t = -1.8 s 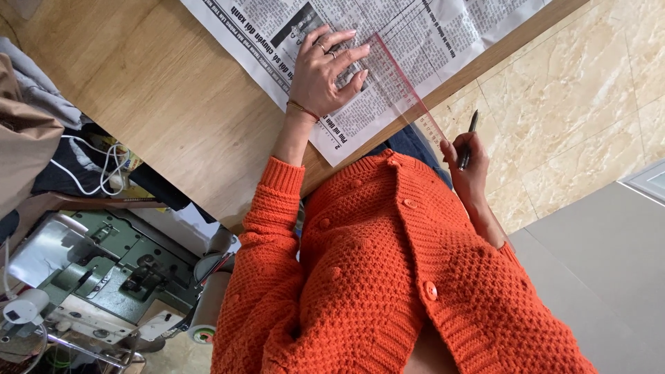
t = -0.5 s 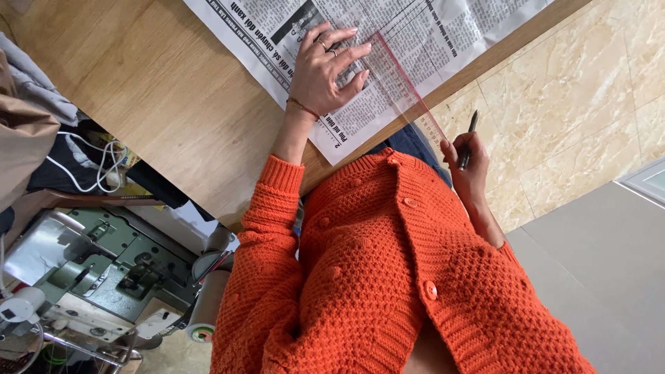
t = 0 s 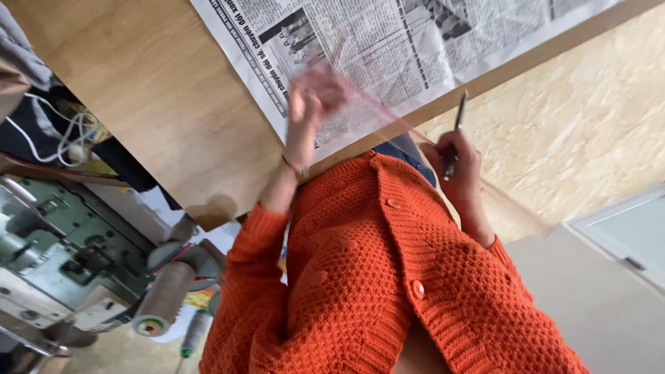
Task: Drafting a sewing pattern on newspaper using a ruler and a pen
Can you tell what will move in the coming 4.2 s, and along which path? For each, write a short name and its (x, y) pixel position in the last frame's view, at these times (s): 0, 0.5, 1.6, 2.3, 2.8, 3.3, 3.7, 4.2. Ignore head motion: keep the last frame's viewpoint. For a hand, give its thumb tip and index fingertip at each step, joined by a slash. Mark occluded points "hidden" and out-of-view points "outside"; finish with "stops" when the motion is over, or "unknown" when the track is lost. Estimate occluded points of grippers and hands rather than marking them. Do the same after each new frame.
clear ruler with red edge: (424, 149) (374, 89) (362, 98) stops
black pen: (455, 135) outside outside (475, 1) (472, 4) (426, 41) (420, 45) (375, 89)
left hand: (321, 99)/(326, 73) (292, 143)/(293, 138) (300, 148)/(293, 146) (297, 144)/(290, 146) (294, 141)/(288, 143) (292, 138)/(289, 138) stops
right hand: (421, 145)/(439, 150) outside outside (452, 4)/(457, 7) (441, 13)/(446, 18) (403, 47)/(411, 49) (391, 54)/(396, 55) (354, 95)/(353, 93)

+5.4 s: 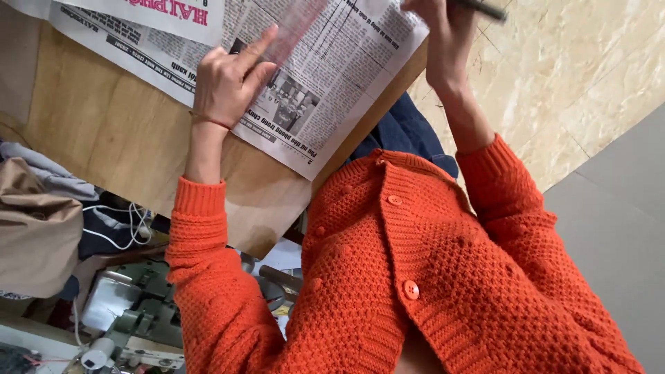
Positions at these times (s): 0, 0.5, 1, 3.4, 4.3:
clear ruler with red edge: (298, 23) (297, 33) (297, 38) (298, 56) (300, 54)
black pen: (473, 4) hidden hidden (357, 47) (329, 88)
left hand: (273, 66)/(271, 30) (275, 66)/(277, 36) (277, 69)/(278, 39) (290, 78)/(287, 51) (290, 78)/(287, 49)

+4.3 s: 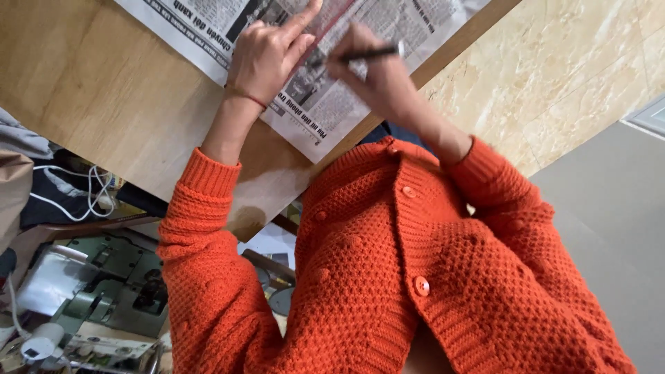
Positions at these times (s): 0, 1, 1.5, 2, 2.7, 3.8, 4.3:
clear ruler with red edge: (330, 12) (269, 77) (365, 69) (397, 45) outside outside outside
black pen: (366, 54) (511, 55) outside outside outside outside outside
left hand: (313, 38)/(319, 3) (303, 115)/(300, 105) (382, 98)/(353, 86) (380, 108)/(381, 96) outside outside outside
right hand: (331, 66)/(337, 66) (482, 57)/(464, 46) outside outside outside outside outside

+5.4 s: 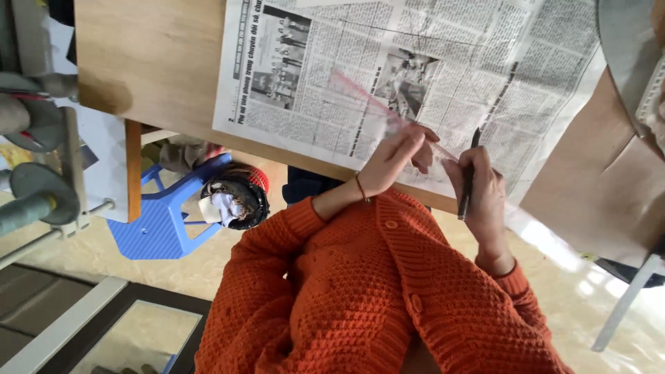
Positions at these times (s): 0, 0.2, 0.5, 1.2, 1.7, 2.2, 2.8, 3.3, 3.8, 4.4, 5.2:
clear ruler with red edge: (457, 171) (425, 173) (371, 175) (294, 148) (295, 142) (264, 79) outside outside outside outside outside
black pen: (469, 175) (458, 203) (386, 223) (296, 195) (289, 210) (309, 158) (397, 136) (397, 135) (393, 138) (383, 123) (380, 54)
left hand: (423, 138)/(440, 141) (399, 111)/(413, 139) (338, 72)/(336, 61) (319, 76)/(327, 33) (286, 138)/(296, 131) unknown
right hand: (443, 166)/(462, 171) (434, 191)/(453, 198) (375, 204)/(382, 214) (292, 177)/(293, 189) (286, 188)/(288, 206) (298, 139)/(324, 134) (396, 119)/(394, 131) (398, 118)/(398, 127) (392, 123)/(408, 118) (386, 112)/(391, 103) (366, 33)/(364, 38)

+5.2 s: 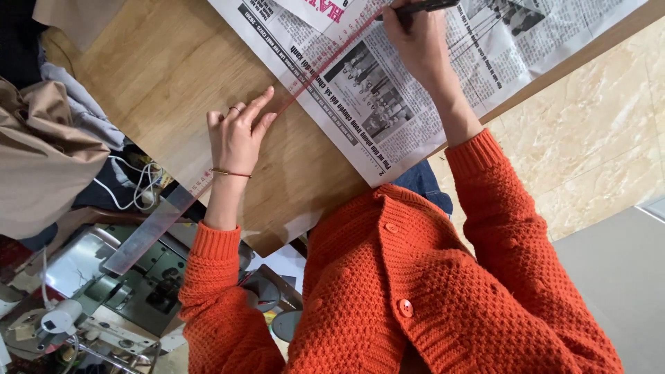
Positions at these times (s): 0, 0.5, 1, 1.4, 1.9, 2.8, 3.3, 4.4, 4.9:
clear ruler with red edge: (244, 140) (244, 141) (268, 136) (356, 196) (336, 204) stops
black pen: (419, 7) (412, 6) (523, 44) (546, 174) (512, 176) (497, 155) (501, 152) (492, 150) (490, 148)
left hand: (273, 114)/(271, 90) (276, 116)/(271, 90) (292, 127)/(287, 101) (368, 197)/(377, 175) (350, 204)/(358, 183) stops
right hand: (389, 8)/(392, 14) (385, 11)/(387, 22) (484, 26)/(489, 32) (527, 146)/(528, 148) (491, 150)/(493, 151) (468, 140)/(475, 144) (470, 138)/(478, 142) (467, 136)/(473, 141) (465, 134)/(474, 140)

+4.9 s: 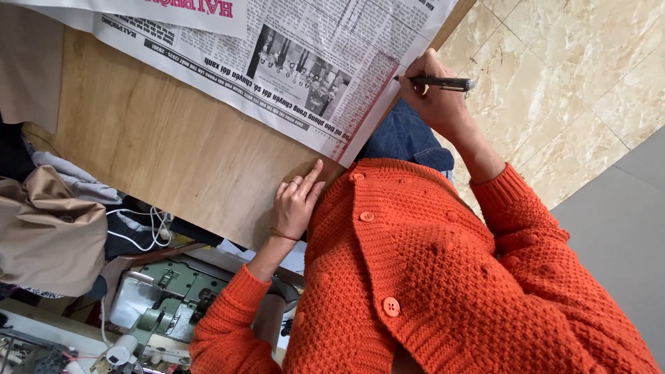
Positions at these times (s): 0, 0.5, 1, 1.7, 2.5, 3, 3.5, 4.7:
clear ruler with red edge: (304, 194) (276, 184) (345, 76) (359, 79) (373, 81) (374, 80) (373, 79) (368, 80)
black pen: (434, 82) (532, 79) (458, 131) (447, 122) (450, 119) (450, 114) (458, 111) (338, 15)
left hand: (322, 185)/(320, 164) (294, 178)/(271, 135) (287, 52)/(295, 39) (317, 46)/(267, 12) (333, 49)/(266, 12) (334, 48)/(266, 10) (334, 48)/(266, 10) (346, 52)/(260, 4)
right hand: (402, 77)/(412, 80) (521, 53)/(499, 45) (425, 122)/(447, 118) (424, 106)/(442, 114) (426, 103)/(446, 111) (427, 103)/(445, 108) (442, 102)/(441, 78) (326, 29)/(322, 31)

